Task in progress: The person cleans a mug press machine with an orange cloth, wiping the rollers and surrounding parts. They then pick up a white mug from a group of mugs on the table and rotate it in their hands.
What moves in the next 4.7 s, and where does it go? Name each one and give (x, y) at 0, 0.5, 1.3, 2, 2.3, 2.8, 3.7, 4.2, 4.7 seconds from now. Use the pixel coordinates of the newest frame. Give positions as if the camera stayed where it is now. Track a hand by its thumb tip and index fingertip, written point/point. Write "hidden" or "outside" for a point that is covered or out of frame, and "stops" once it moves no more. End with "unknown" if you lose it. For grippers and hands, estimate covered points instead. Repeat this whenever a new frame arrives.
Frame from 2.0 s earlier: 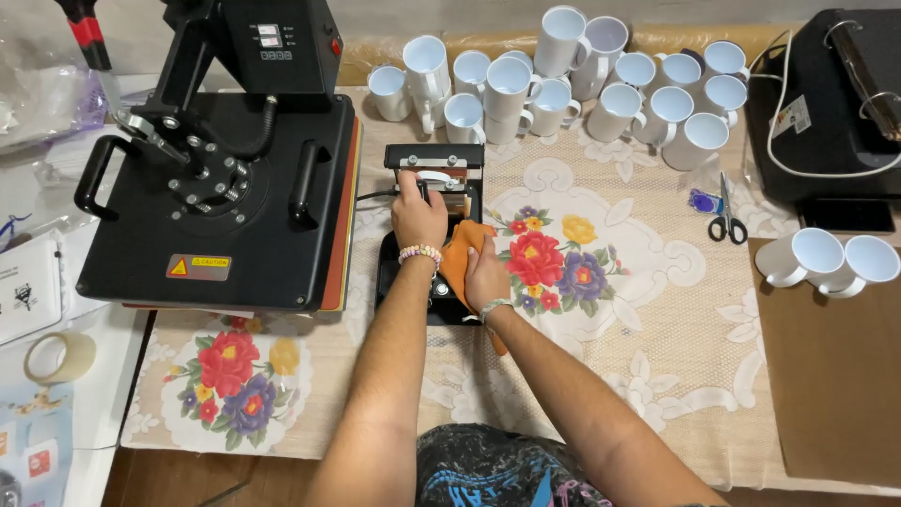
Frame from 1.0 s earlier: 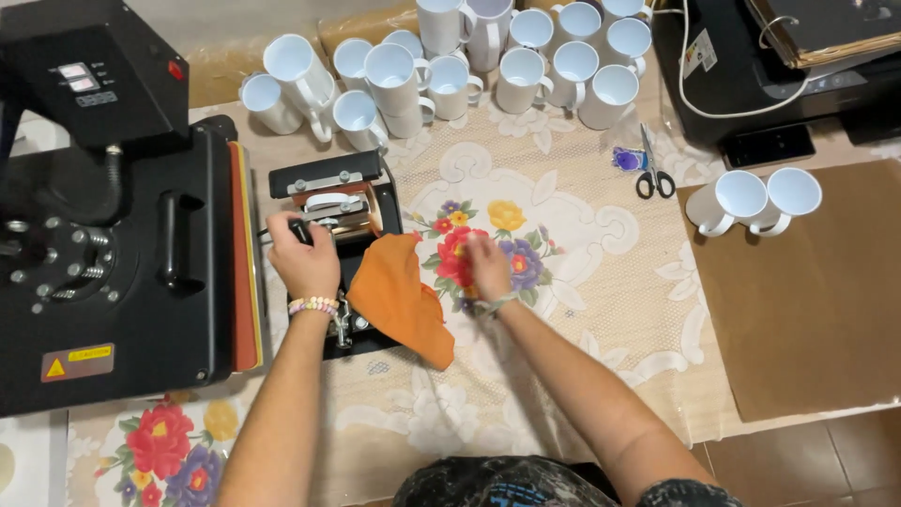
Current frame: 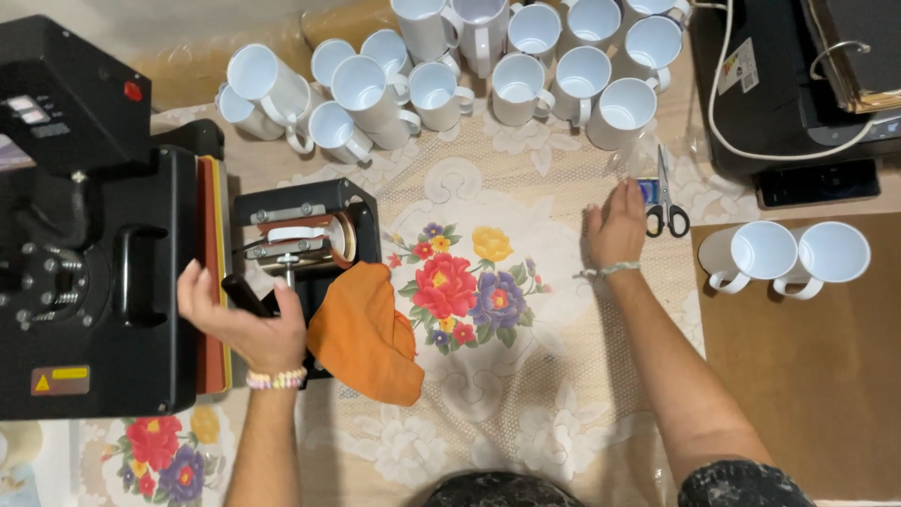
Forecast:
clear packet with purple item: (643, 187) (538, 269) (484, 332) (502, 310) (511, 308) (527, 320) (513, 322) (500, 301) (481, 310)
small clear plastic bag: (636, 152) (636, 152) (636, 152) (572, 225) (521, 283) (523, 273) (540, 255) stops
left hand: (277, 279)/(207, 272) (556, 292)/(534, 262) (487, 346)/(485, 342) (490, 304)/(472, 292) (500, 301)/(483, 281) (510, 308)/(511, 295) (499, 323)/(507, 308) (470, 280)/(500, 277) (474, 308)/(462, 292)
right hand: (590, 206)/(621, 180) (517, 321)/(511, 293) (633, 161)/(657, 122) (590, 215)/(599, 206) (525, 318)/(529, 302) (543, 281)/(550, 263) (628, 201)/(633, 186) (530, 301)/(546, 285) (542, 265)/(566, 238)

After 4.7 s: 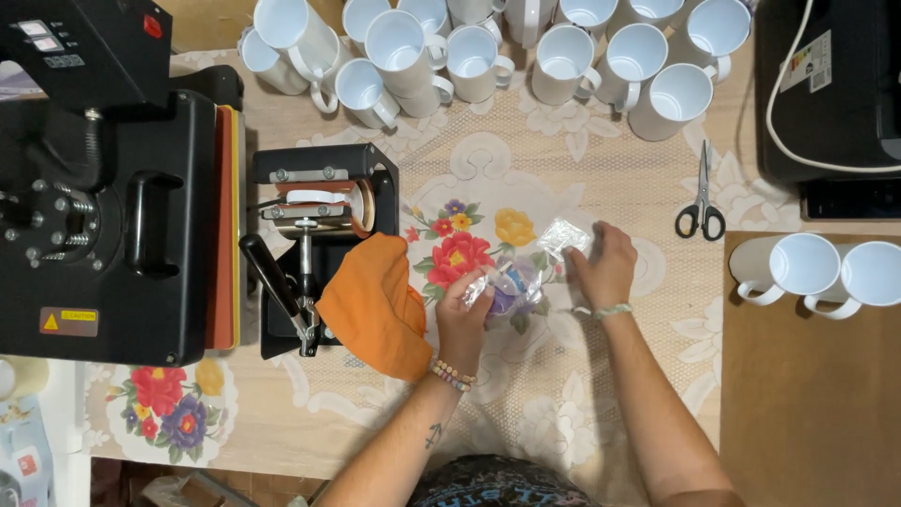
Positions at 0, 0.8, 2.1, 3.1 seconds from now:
small clear plastic bag: (565, 239) (529, 267) hidden hidden
left hand: (496, 287)/(484, 269) (497, 296)/(509, 272) (500, 289)/(497, 277) (495, 300)/(501, 290)
right hand: (567, 250)/(596, 224) (514, 296)/(530, 277) outside unknown

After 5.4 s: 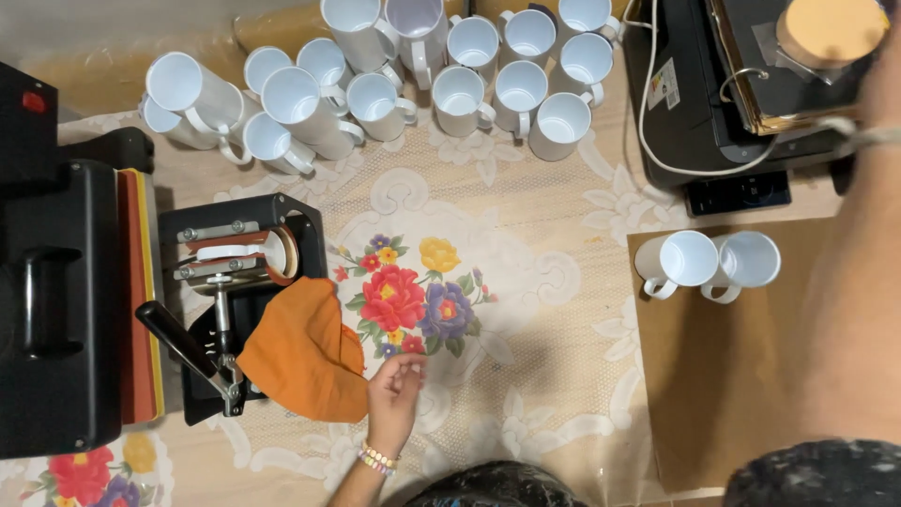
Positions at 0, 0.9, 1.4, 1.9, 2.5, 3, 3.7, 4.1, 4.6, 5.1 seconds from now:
orange cloth: (303, 351) (296, 347) (290, 341) (379, 444) outside outside (402, 453) (441, 399) (455, 381) (451, 386)
black mug press lever: (172, 335) (162, 325) (159, 305) (184, 293) (141, 346) (141, 346) (141, 346) (174, 304) (166, 293) (166, 298)
left hand: (413, 369)/(425, 360) (152, 324)/(94, 310) (172, 300)/(149, 278) (194, 287)/(181, 285) outside/(217, 436) outside/(253, 502) (221, 438)/(210, 415) (183, 298)/(119, 266) (161, 279)/(172, 296) (168, 288)/(173, 298)
right hand: (883, 6)/(853, 54) (322, 426)/(334, 355) (338, 394)/(327, 360) (422, 410)/(424, 381) (332, 463)/(319, 442) (350, 443)/(356, 443) (425, 427)/(439, 425) (426, 380)/(457, 362) (455, 361)/(471, 340) (448, 359)/(467, 341)

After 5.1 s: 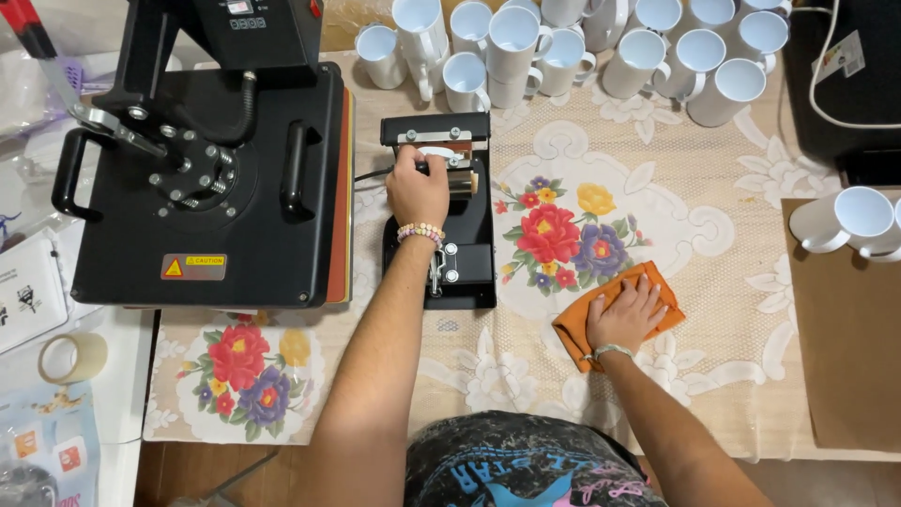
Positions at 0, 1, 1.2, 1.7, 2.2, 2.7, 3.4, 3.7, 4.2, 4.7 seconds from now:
orange cloth: (615, 314) (617, 312) (618, 313) (617, 312) (617, 313) (616, 314) (579, 263) (490, 261) (482, 260) (481, 258)
right hand: (600, 297)/(625, 280) (603, 296)/(627, 280) (602, 295)/(626, 279) (602, 295)/(626, 279) (602, 295)/(626, 279) (602, 294)/(627, 278) (566, 261)/(566, 250) (492, 261)/(472, 249) (478, 241)/(502, 233) (478, 230)/(504, 227)

